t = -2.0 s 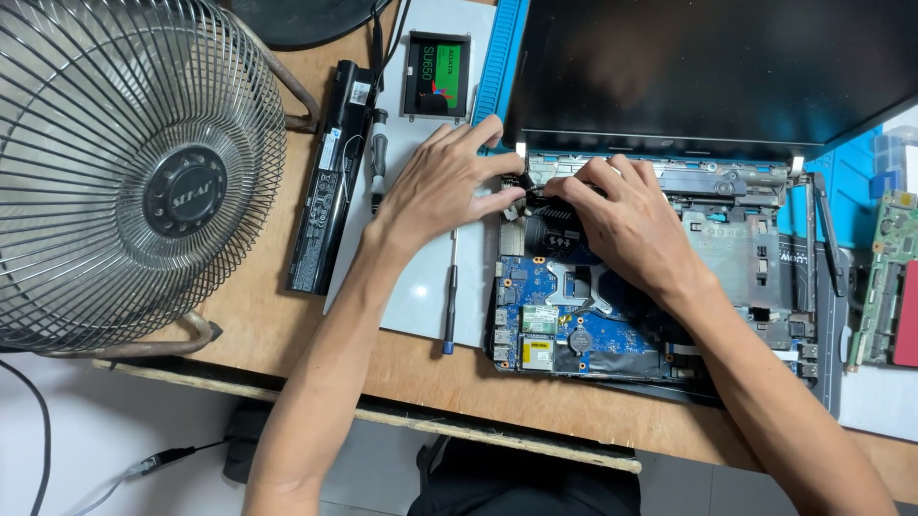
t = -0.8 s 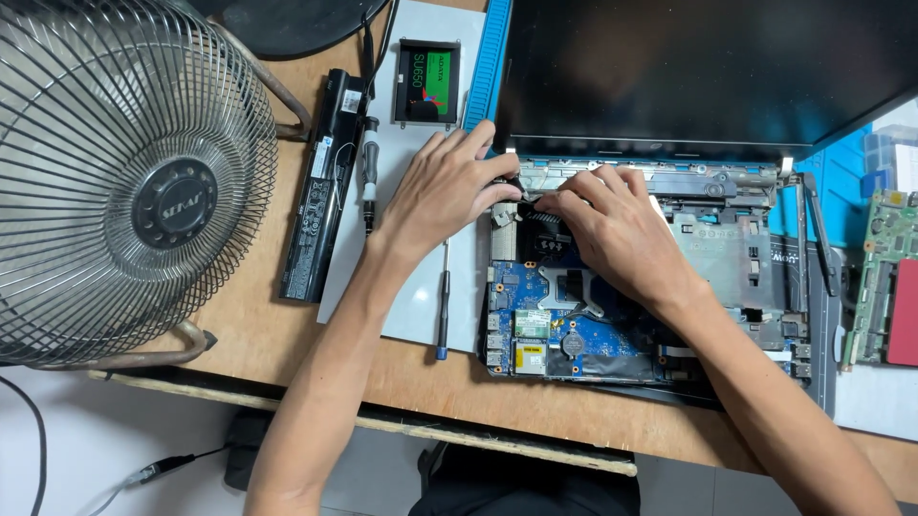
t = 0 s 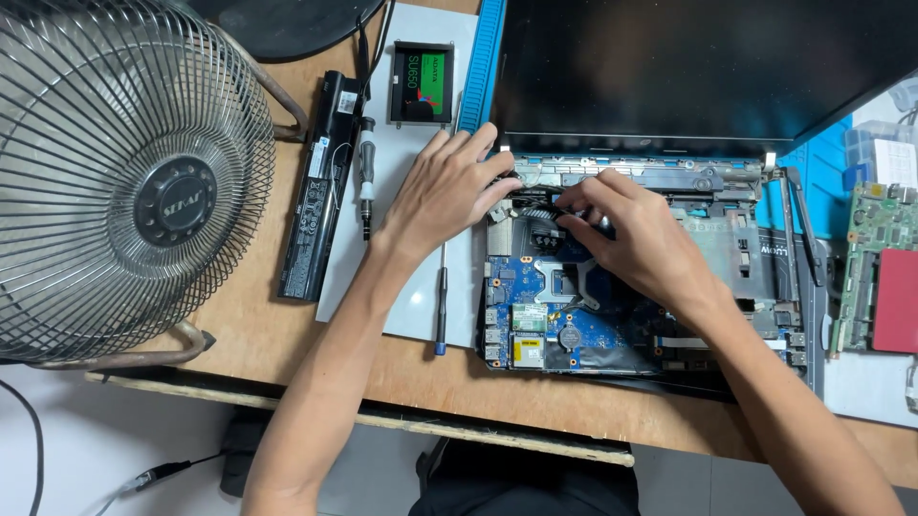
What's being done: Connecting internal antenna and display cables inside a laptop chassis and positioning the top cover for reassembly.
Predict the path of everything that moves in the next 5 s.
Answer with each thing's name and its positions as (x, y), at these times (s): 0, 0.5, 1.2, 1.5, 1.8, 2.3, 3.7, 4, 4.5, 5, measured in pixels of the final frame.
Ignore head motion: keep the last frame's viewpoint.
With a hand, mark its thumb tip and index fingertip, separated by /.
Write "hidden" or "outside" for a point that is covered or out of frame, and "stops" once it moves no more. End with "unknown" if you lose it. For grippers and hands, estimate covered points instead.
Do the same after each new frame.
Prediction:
black pry tool: (805, 226) (805, 226) (805, 226) (805, 226) (805, 226) (805, 226) (805, 226) (763, 184) (562, 177) (558, 173)
black display cable: (534, 195) (530, 196) (530, 198) (528, 196) (527, 198) (514, 192) (552, 196) (544, 191) (525, 192) (522, 192)
left hand: (517, 179)/(504, 176) (516, 182)/(501, 178) (518, 188)/(499, 179) (519, 188)/(501, 176) (515, 187)/(500, 177) (484, 171)/(490, 185) (521, 188)/(501, 180) (520, 182)/(498, 174) (516, 180)/(494, 183) (509, 188)/(498, 179)
right hand: (567, 224)/(556, 201) (570, 201)/(553, 198) (570, 209)/(554, 210) (572, 205)/(551, 207) (573, 207)/(549, 205) (556, 214)/(527, 210) (822, 239)/(836, 213) (697, 206)/(708, 194) (547, 187)/(539, 179) (545, 188)/(539, 179)

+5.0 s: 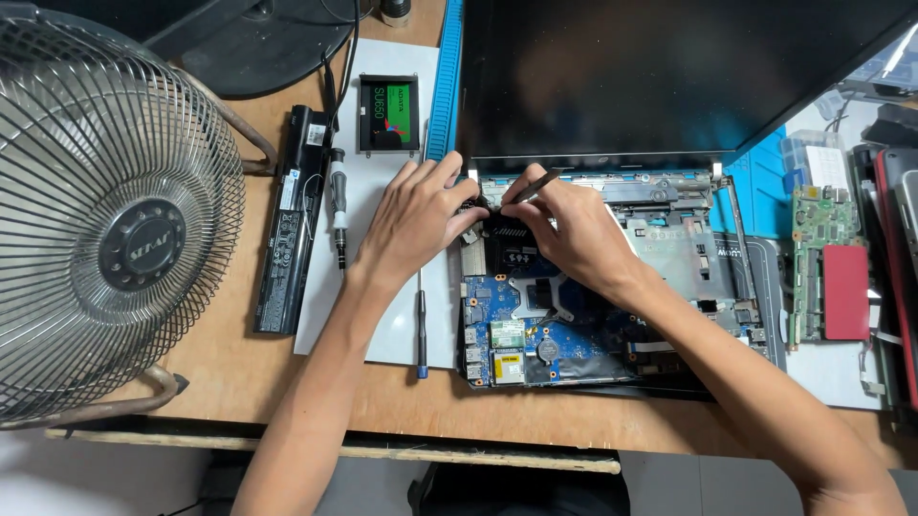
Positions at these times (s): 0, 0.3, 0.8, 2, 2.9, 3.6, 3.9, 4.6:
black pry tool: (526, 192) (531, 190) (544, 181) (512, 179) (524, 175) (490, 195) (539, 172) (621, 258)
left hand: (481, 208)/(471, 200) (478, 204)/(473, 202) (442, 180)/(456, 182) (445, 196)/(447, 202) (445, 197)/(449, 199) (459, 207)/(449, 199) (449, 196)/(446, 202) (454, 206)/(470, 202)
right hand: (516, 207)/(509, 198) (517, 204)/(510, 193) (519, 202)/(522, 188) (489, 192)/(484, 185) (492, 185)/(500, 177) (475, 196)/(480, 193) (504, 179)/(510, 171) (587, 258)/(584, 253)

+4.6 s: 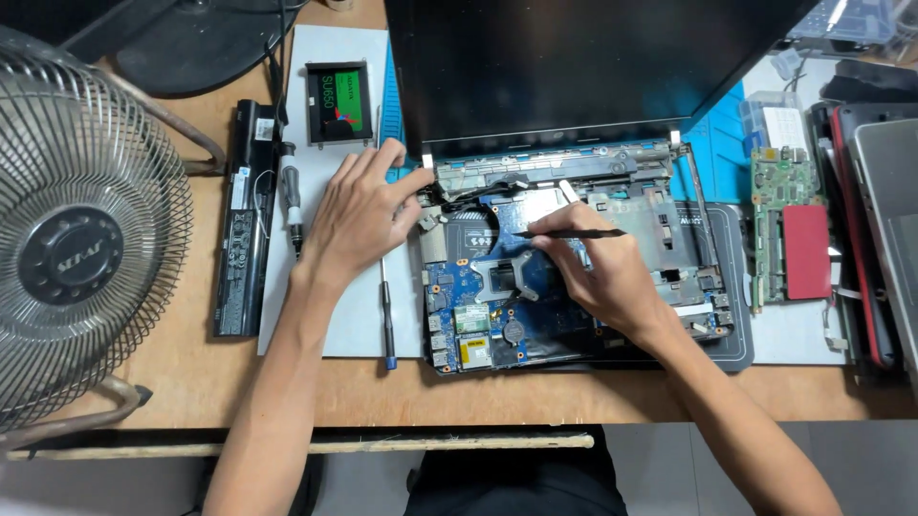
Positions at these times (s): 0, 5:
left hand: (404, 193)/(421, 188) (459, 334)/(436, 273)
right hand: (538, 236)/(534, 231) (819, 356)/(801, 308)

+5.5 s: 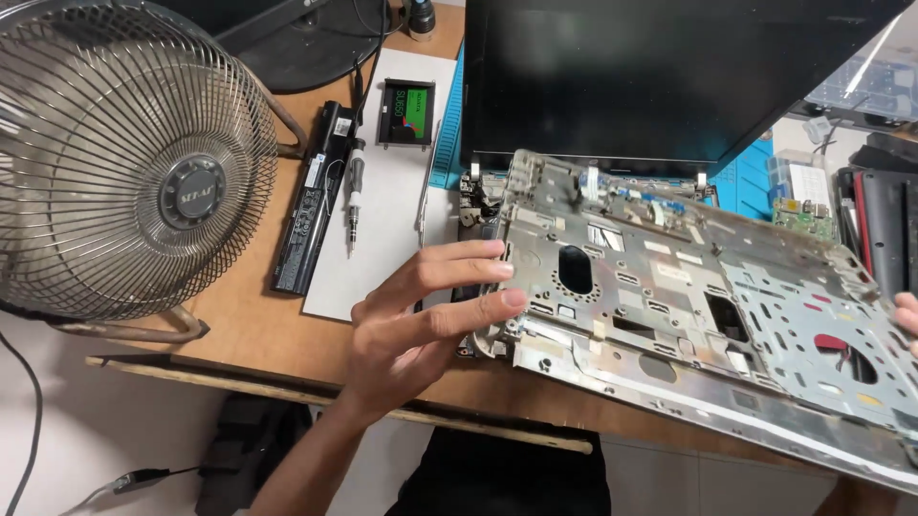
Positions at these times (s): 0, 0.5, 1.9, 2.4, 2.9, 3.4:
gray laptop top cover: (696, 315) (676, 340) (670, 367) (683, 423) (700, 443) (722, 344)
left hand: (493, 304)/(516, 296) (459, 386)/(493, 381) (489, 400)/(525, 433) (474, 435)/(515, 467) (453, 510)/(471, 485) (547, 279)/(542, 226)

